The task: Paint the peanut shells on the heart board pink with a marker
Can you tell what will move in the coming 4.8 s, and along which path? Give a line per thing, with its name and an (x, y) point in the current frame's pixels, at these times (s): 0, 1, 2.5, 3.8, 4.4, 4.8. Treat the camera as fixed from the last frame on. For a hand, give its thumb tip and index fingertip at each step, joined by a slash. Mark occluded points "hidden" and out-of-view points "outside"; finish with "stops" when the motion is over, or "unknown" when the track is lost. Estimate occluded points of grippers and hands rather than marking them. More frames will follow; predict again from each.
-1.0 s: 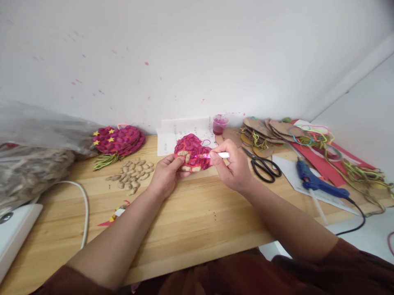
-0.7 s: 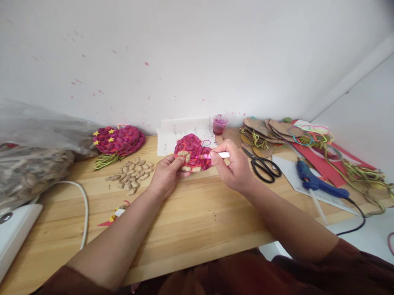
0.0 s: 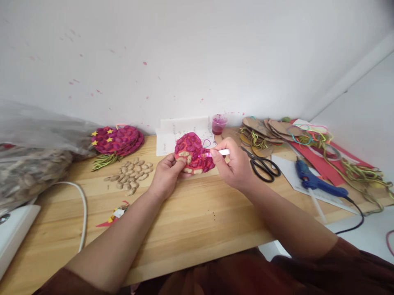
pink peanut-shell heart board: (193, 153) (192, 152) (192, 149) (187, 147) stops
white and pink marker: (215, 153) (215, 156) (227, 112) (213, 164) (217, 160) (220, 156)
right hand: (213, 152)/(216, 155) (211, 154)/(214, 157) (223, 109)/(225, 112) (211, 162)/(213, 162) (216, 159)/(218, 159) (221, 155)/(223, 155)

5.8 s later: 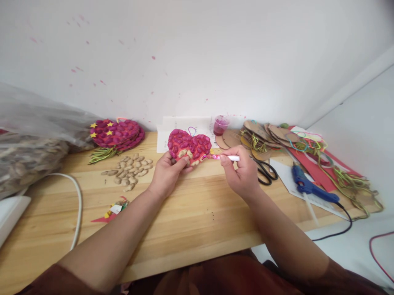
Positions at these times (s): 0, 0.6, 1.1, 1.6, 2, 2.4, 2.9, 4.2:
left hand: (194, 157)/(185, 154) (190, 156)/(184, 153) (190, 155)/(184, 153) (191, 156)/(185, 152) (188, 153)/(184, 155) (186, 151)/(183, 154) (184, 151)/(182, 154) (191, 156)/(186, 155)

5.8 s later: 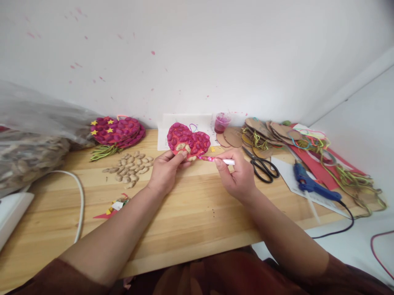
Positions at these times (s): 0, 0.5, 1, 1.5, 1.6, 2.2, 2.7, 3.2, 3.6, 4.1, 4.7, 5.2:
white and pink marker: (217, 160) (218, 160) (221, 157) (223, 156) (225, 157) (224, 158) (225, 157) (223, 159) (222, 160) (221, 160) (219, 161) (227, 156)
left hand: (190, 152)/(185, 153) (187, 151)/(183, 152) (186, 150)/(181, 153) (183, 150)/(180, 151) (183, 150)/(181, 150) stops
right hand: (217, 160)/(218, 160) (218, 161)/(218, 160) (221, 159)/(221, 157) (223, 158)/(224, 156) (225, 159)/(225, 157) (224, 159)/(224, 157) (226, 159)/(226, 156) (222, 162)/(223, 158) (221, 162)/(222, 159) (221, 162)/(221, 159) (221, 164)/(221, 160) (228, 157)/(228, 155)

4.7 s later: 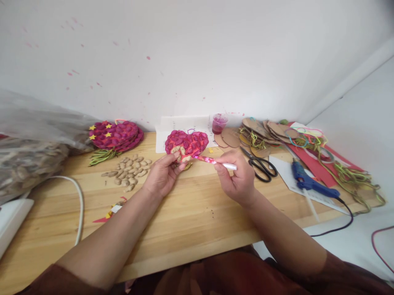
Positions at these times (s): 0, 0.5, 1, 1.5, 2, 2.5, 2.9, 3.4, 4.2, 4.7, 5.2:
white and pink marker: (216, 162) (224, 157) (223, 155) (221, 159) (219, 160) (220, 159) (221, 159) (221, 157) stops
left hand: (178, 154)/(179, 152) (178, 153)/(178, 152) (178, 154)/(178, 153) (179, 153)/(178, 151) (179, 154)/(178, 151) (178, 153)/(178, 152) (184, 153)/(179, 156) (189, 157)/(187, 156) stops
right hand: (218, 165)/(218, 161) (225, 158)/(225, 156) (225, 157)/(225, 155) (222, 160)/(222, 158) (220, 163)/(219, 160) unknown

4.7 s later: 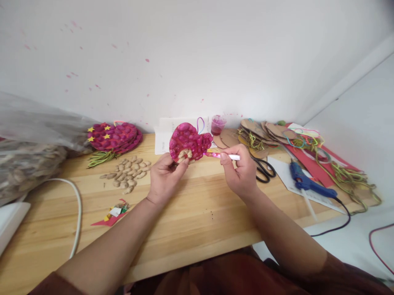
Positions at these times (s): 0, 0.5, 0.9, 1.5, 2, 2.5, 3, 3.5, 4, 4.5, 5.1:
white and pink marker: (222, 156) (221, 157) (220, 157) (221, 157) (218, 159) (215, 161) (218, 160) (214, 161) (219, 158) (218, 159) (216, 161)
right hand: (222, 155)/(223, 155) (223, 156)/(222, 157) (222, 157)/(222, 157) (222, 157)/(222, 156) (217, 160)/(217, 160) (216, 161)/(216, 162) (217, 161)/(216, 160) (215, 161)/(215, 161) (219, 159)/(219, 159) (219, 158)/(219, 159) (215, 162)/(215, 161)

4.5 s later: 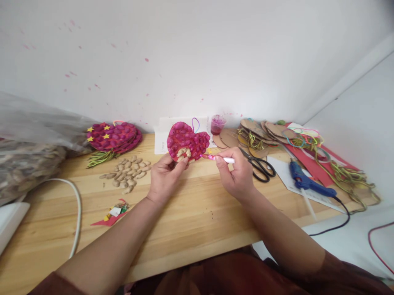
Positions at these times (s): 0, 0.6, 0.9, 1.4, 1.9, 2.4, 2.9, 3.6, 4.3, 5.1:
pink peanut-shell heart board: (187, 143) (188, 143) (189, 143) (184, 142) (186, 143) (181, 140) (185, 139) (185, 138) (180, 137) (186, 138)
white and pink marker: (218, 158) (215, 161) (218, 158) (219, 158) (223, 153) (239, 131) (228, 115) (224, 118) (219, 141) (214, 149)
left hand: (189, 158)/(186, 158) (189, 159)/(187, 158) (189, 159)/(187, 159) (186, 157)/(184, 155) (187, 157)/(185, 155) (183, 152)/(179, 154) (187, 151)/(184, 152) (187, 150)/(184, 152) (185, 149)/(183, 153) (192, 152)/(189, 155)
right hand: (219, 158)/(218, 158) (215, 162)/(214, 161) (219, 158)/(218, 158) (218, 159)/(218, 158) (224, 152)/(224, 155) (243, 123)/(241, 131) (226, 112)/(227, 116) (221, 115)/(224, 119) (220, 138)/(220, 137) (215, 149)/(215, 148)

